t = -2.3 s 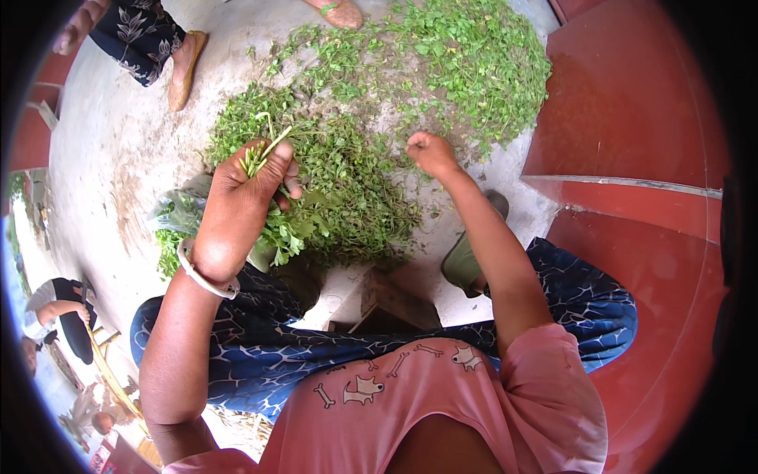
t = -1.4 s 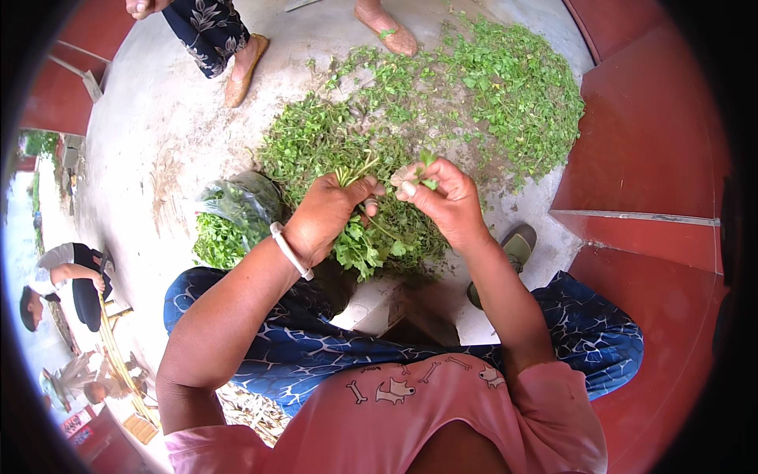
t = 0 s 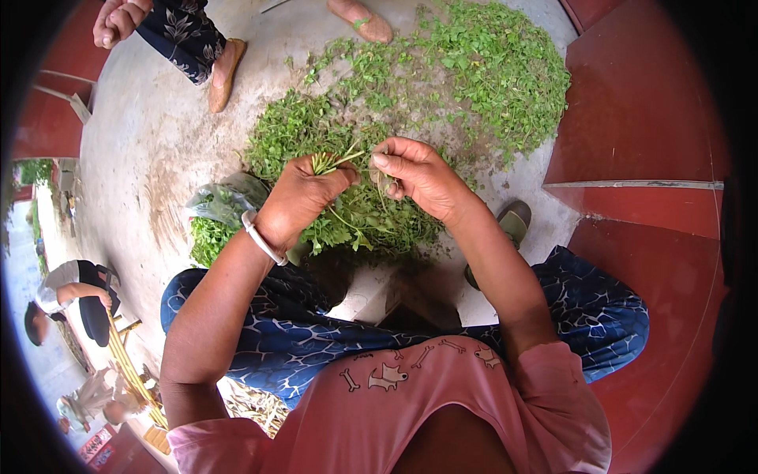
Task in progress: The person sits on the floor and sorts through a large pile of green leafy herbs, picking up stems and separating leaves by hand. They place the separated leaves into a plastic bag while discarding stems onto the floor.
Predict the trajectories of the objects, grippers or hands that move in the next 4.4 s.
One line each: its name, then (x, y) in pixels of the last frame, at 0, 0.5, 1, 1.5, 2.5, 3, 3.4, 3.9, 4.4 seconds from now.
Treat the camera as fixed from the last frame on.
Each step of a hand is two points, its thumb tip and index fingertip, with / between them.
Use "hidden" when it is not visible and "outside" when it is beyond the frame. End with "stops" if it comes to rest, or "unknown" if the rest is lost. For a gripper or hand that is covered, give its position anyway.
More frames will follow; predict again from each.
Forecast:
large bunch of leafy herb stems: (332, 196) (332, 213) (323, 204) (304, 187) (318, 194) (324, 202) (327, 206) (342, 206) (313, 208)
leafy herb sprig: (379, 178) (357, 173) hidden hidden hidden hidden hidden hidden hidden
left hand: (355, 174)/(359, 172) (351, 169)/(356, 171) (337, 186)/(334, 184) (319, 157)/(317, 156) (337, 173)/(331, 167) (349, 171)/(348, 174) (354, 175)/(354, 175) (355, 199)/(355, 195) (329, 173)/(332, 177)
right hand: (380, 155)/(379, 163) (368, 153)/(367, 155) (354, 174)/(353, 180) (441, 166)/(453, 153) (446, 187)/(451, 182) (398, 168)/(398, 171) (352, 196)/(357, 199) (358, 175)/(355, 172) (365, 162)/(362, 165)

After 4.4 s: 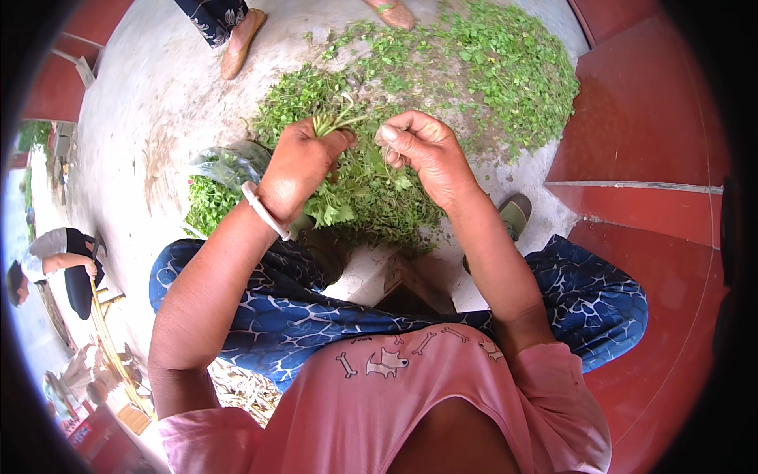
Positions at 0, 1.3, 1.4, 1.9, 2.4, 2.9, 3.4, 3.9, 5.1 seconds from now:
large bunch of leafy herb stems: (329, 172) (205, 183) (216, 181) (222, 192) (208, 204) (216, 199) hidden hidden hidden
clear plastic bag of greens: (223, 185) (223, 185) (223, 185) (223, 185) (223, 185) (222, 200) (225, 200) (219, 207) (241, 177)
left hand: (351, 137)/(353, 143) (190, 167)/(196, 170) (198, 172)/(201, 174) (211, 187)/(195, 188) (211, 220)/(180, 210) (232, 217)/(200, 207) (232, 200)/(213, 192) (251, 233)/(232, 215) (216, 224)/(210, 208)
right hand: (389, 130)/(385, 134) (381, 211)/(377, 203) (379, 211)/(375, 202) (367, 215)/(361, 203) (284, 219)/(270, 205) (258, 214)/(251, 206) (269, 231)/(270, 223) (272, 235)/(272, 224) (475, 121)/(488, 108)

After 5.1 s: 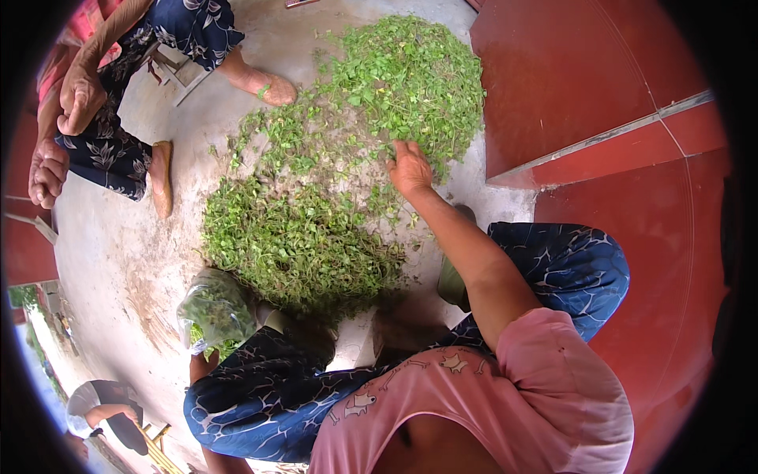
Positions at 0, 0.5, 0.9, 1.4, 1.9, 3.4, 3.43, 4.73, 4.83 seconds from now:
small bunch of herb sprigs: hidden hidden hidden hidden hidden hidden hidden (343, 215) (330, 227)
left hand: (214, 349)/(203, 336) (243, 312)/(226, 283) (307, 333)/(293, 304) (303, 334)/(291, 304) (304, 319)/(291, 292) (299, 327)/(288, 303) (307, 328)/(297, 303) (327, 258)/(325, 250) (316, 244)/(316, 239)
right hand: (392, 158)/(399, 139) (316, 241)/(321, 215) (335, 176)/(345, 154) (342, 162)/(343, 139) (415, 111)/(404, 96) (437, 127)/(444, 110) (438, 130)/(443, 111) (343, 195)/(337, 195) (333, 206)/(327, 206)

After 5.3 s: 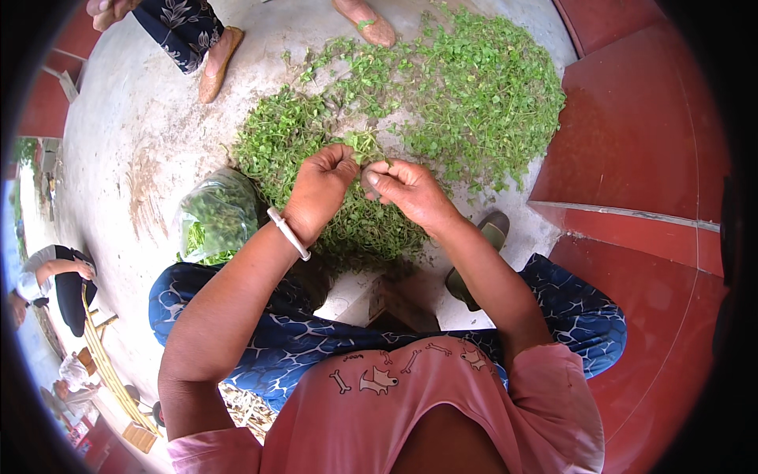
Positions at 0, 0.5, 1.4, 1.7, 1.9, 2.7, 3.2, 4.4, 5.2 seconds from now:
small bunch of herb sprigs: (361, 154) (375, 173) (351, 155) (345, 157) (336, 156) (344, 182) (301, 157) (324, 166) (330, 171)
left hand: (359, 159)/(365, 165) (367, 180)/(375, 187) (343, 165)/(344, 170) (335, 166)/(335, 168) (330, 166)/(331, 170) (347, 185)/(352, 188) (303, 149)/(308, 159) (339, 170)/(338, 173) (342, 171)/(338, 174)
right hand: (372, 176)/(365, 173) (384, 168)/(379, 144) (357, 167)/(367, 154) (359, 163)/(357, 164) (391, 139)/(384, 141) (362, 163)/(363, 170) (331, 215)/(333, 213) (445, 149)/(444, 153) (427, 159)/(429, 162)

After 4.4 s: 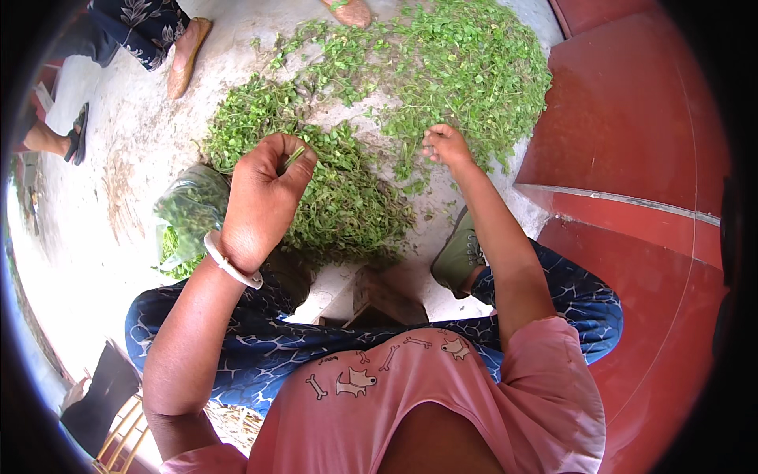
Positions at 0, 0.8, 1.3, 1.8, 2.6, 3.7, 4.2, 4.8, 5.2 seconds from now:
small bunch of herb sprigs: (293, 158) (299, 162) (324, 159) (341, 164) (299, 138) (287, 163) (293, 158) (307, 154) (291, 137)
thin herb sprig: hidden (409, 163) (408, 152) (360, 154) hidden hidden hidden hidden hidden
long-stemmed herb sprig: hidden hidden hidden hidden hidden hidden (354, 160) (341, 181) (332, 176)
left hand: (309, 161)/(308, 164) (313, 162)/(309, 165) (336, 143)/(346, 159) (359, 156)/(366, 163) (314, 128)/(317, 143) (308, 161)/(309, 167) (312, 158)/(316, 165) (329, 146)/(338, 151) (309, 125)/(320, 133)
right hand: (425, 132)/(425, 136) (406, 143)/(409, 146) (423, 116)/(418, 115) (372, 140)/(367, 143) (408, 193)/(411, 187) (365, 138)/(364, 126) (366, 147)/(353, 142) (362, 158)/(346, 156) (351, 172)/(335, 173)

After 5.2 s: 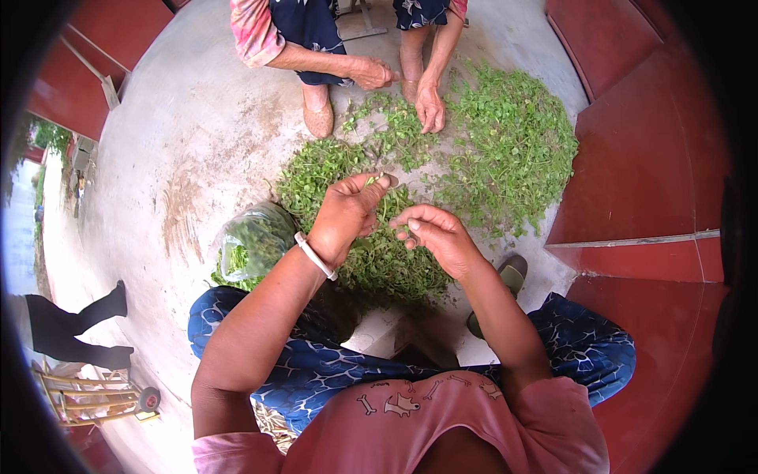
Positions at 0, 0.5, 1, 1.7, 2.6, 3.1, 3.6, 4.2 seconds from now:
small bunch of herb sprigs: (372, 190) (375, 196) (376, 218) (368, 199) (351, 219) (367, 239) (373, 246) (376, 231)
long-stemmed herb sprig: (397, 225) (404, 204) (401, 212) (429, 218) hidden hidden hidden hidden
leafy herb sprig: hidden hidden hidden hidden hidden (440, 201) (406, 228) (402, 224)
left hand: (387, 182)/(394, 189) (392, 186)/(398, 200) (392, 196)/(399, 208) (377, 192)/(381, 198) (355, 184)/(363, 188) (389, 218)/(385, 224) (386, 210)/(400, 215) (397, 205)/(403, 214)
right hand: (412, 223)/(399, 223) (416, 186)/(402, 181) (404, 189)/(399, 184) (434, 191)/(428, 188) (430, 217)/(429, 205) (445, 198)/(444, 201) (412, 232)/(406, 229) (410, 228)/(402, 220)

